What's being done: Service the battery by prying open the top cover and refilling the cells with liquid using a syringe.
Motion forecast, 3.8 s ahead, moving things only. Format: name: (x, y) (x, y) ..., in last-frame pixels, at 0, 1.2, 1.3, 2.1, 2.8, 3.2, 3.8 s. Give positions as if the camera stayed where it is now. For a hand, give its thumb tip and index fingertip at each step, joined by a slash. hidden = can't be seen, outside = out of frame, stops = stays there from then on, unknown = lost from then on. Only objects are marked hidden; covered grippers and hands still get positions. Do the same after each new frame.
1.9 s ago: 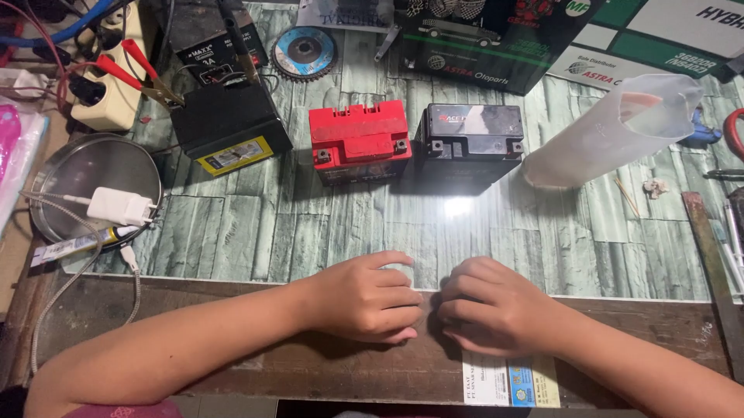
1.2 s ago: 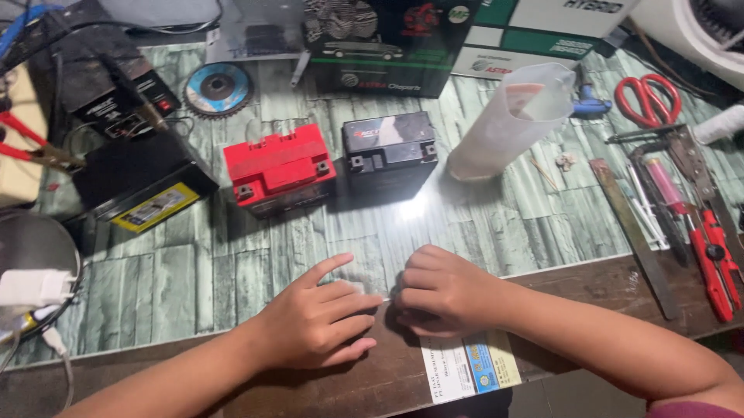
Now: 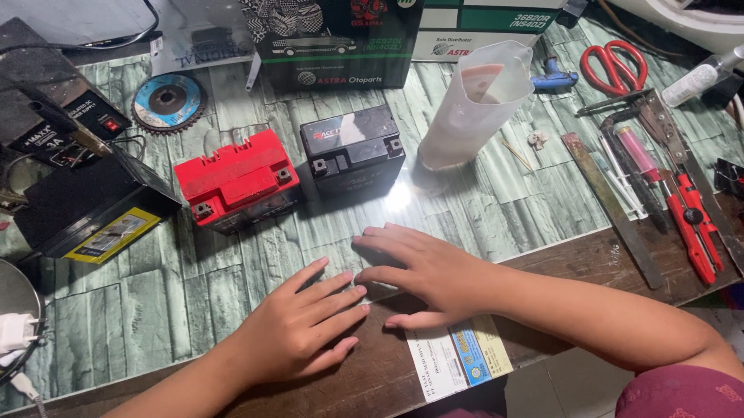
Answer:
L-shaped steel square ruler: (674, 142) (674, 142) (674, 142) (674, 142) (674, 142) (674, 142) (701, 127)
left hand: (358, 338)/(368, 309) (352, 339)/(362, 314) (352, 339)/(362, 314) (365, 383)/(383, 289) (365, 354)/(386, 276) (364, 345)/(383, 274) (365, 346)/(384, 274)
right hand: (385, 324)/(361, 278) (383, 327)/(349, 273) (383, 327)/(349, 272) (409, 333)/(371, 260) (508, 289)/(511, 209) (673, 149)/(676, 133) (693, 126)/(702, 131)

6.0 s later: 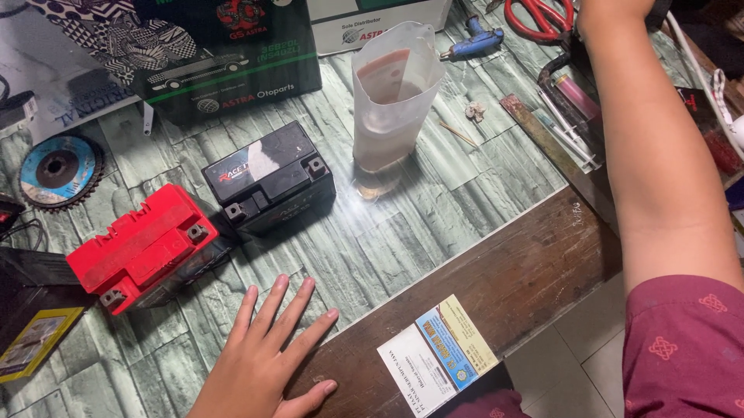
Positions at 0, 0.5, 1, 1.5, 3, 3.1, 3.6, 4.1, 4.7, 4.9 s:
L-shaped steel square ruler: hidden hidden (588, 54) (606, 62) (647, 82) (645, 82) (668, 85) stops
red and black screwdriver: (640, 133) (640, 133) (640, 133) (640, 133) (640, 133) (640, 133) (648, 137) (679, 104) (675, 109) (675, 109)

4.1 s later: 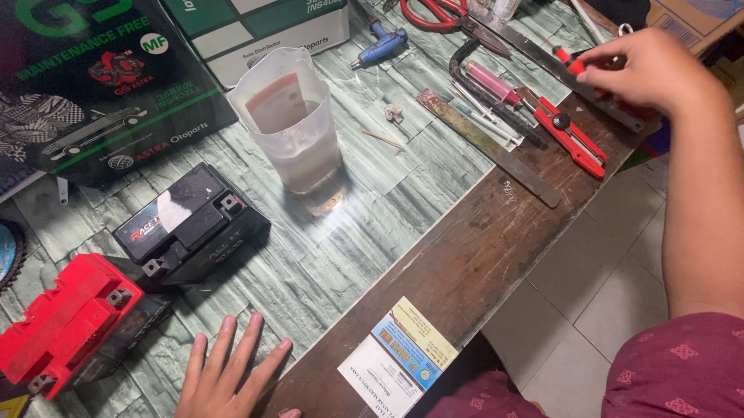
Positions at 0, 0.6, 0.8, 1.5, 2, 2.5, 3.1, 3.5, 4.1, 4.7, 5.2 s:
red-topped battery: (70, 326) (70, 326) (70, 326) (70, 326) (70, 326) (70, 326) (70, 326) (70, 326) (55, 322) (266, 335) (298, 338)
black Race-It battery: (191, 228) (191, 228) (191, 228) (191, 228) (191, 228) (194, 187) (188, 157) (156, 162) stops
red and black screwdriver: (577, 66) (536, 64) stops
left hand: (305, 415)/(289, 339) (303, 410)/(287, 338) (302, 408)/(287, 337) (296, 385)/(285, 321) (261, 359)/(236, 325) (241, 229)/(177, 136) (228, 193)/(173, 121) (185, 235)/(38, 134) (167, 308)/(86, 243) (311, 347)/(267, 275) (355, 366)/(302, 270)
right hand: (583, 75)/(583, 67) (517, 130)/(508, 104) (447, 233)/(435, 208) (438, 215)/(430, 201) (440, 215)/(434, 200) (441, 209)/(434, 200) (447, 197)/(441, 193) (441, 196)/(437, 192) (436, 195)/(431, 190) (428, 196)/(423, 190) (436, 199)/(425, 178)

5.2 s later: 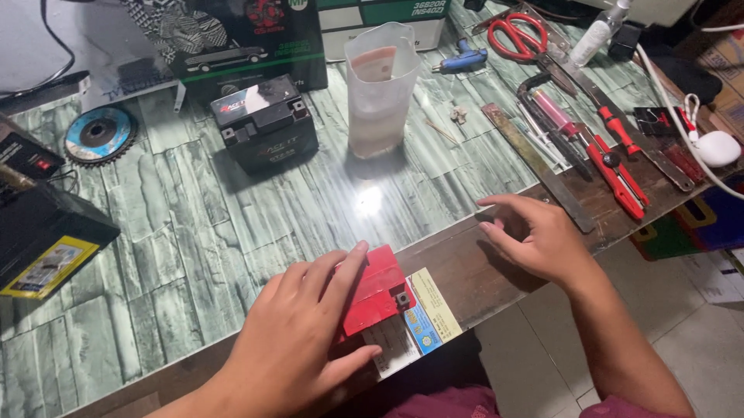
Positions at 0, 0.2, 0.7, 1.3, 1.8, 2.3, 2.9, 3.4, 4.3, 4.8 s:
red-topped battery: (358, 293) (362, 294) (357, 292) (351, 293) (346, 299) (345, 292) (347, 299) (343, 300) (345, 286) (348, 283)
flat rusty metal blade: (537, 166) (537, 166) (537, 166) (523, 154) (520, 161) (477, 251) (448, 296) (438, 308) (448, 318) (430, 302)
left hand: (378, 350)/(361, 247) (367, 358)/(347, 271) (359, 342)/(341, 301) (357, 338)/(340, 297) (357, 338)/(338, 298) (354, 341)/(336, 295) (339, 331)/(350, 321) (340, 329)/(353, 324) (342, 322)/(360, 311) (347, 319)/(362, 310)
right hand: (487, 228)/(481, 206) (533, 195)/(533, 165) (553, 154)/(556, 142) (526, 160)/(535, 142) (543, 162)/(537, 145) (542, 258)/(489, 232) (535, 304)/(445, 295) (545, 331)/(437, 293) (492, 320)/(428, 284) (453, 331)/(434, 277)

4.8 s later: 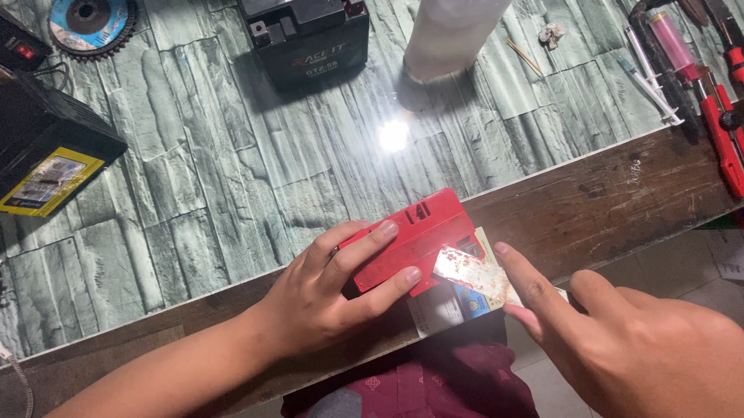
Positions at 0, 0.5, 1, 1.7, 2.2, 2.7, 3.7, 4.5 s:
flat rusty metal blade: (546, 300) (518, 293) (487, 283) (510, 258) (481, 280) (506, 251) (476, 278) (477, 283)
left hand: (390, 279)/(414, 274) (388, 280)/(414, 274) (391, 275)/(416, 270) (388, 275)/(409, 271) (389, 273)/(415, 270) (389, 276)/(412, 275) (388, 283)/(399, 282) (394, 315)/(376, 227)
right hand: (513, 307)/(504, 245) (505, 296)/(495, 243) (489, 308)/(488, 273) (531, 290)/(471, 242) (487, 305)/(476, 264) (510, 264)/(476, 250) (484, 288)/(462, 268) (484, 306)/(431, 273)

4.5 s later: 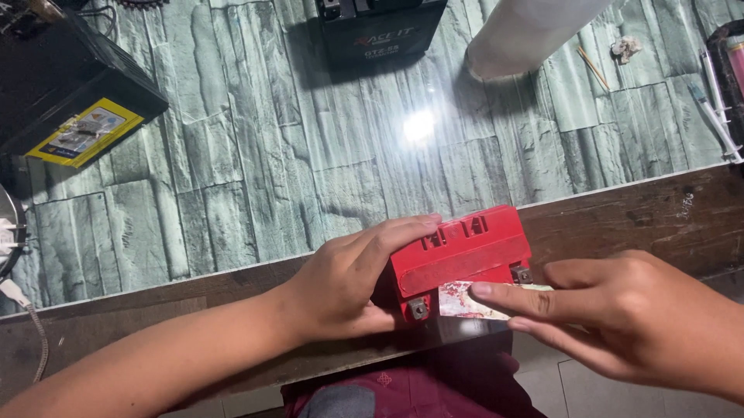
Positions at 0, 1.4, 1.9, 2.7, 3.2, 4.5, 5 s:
red-topped battery: (459, 259) (454, 269) (460, 259) (464, 263) (463, 261) (425, 269) (431, 272)
flat rusty metal blade: (523, 300) (516, 300) (509, 311) (503, 309) (486, 323) (536, 295) (538, 314)
left hand: (430, 320)/(427, 227) (420, 327)/(426, 238) (398, 304)/(430, 229) (427, 317)/(433, 234) (427, 340)/(433, 236) (431, 221)/(472, 233) (436, 209)/(455, 235)
right hand: (525, 324)/(475, 282) (524, 314)/(471, 301) (504, 343)/(460, 296) (504, 320)/(462, 301) (499, 336)/(471, 307) (543, 314)/(484, 295) (537, 330)/(491, 311)

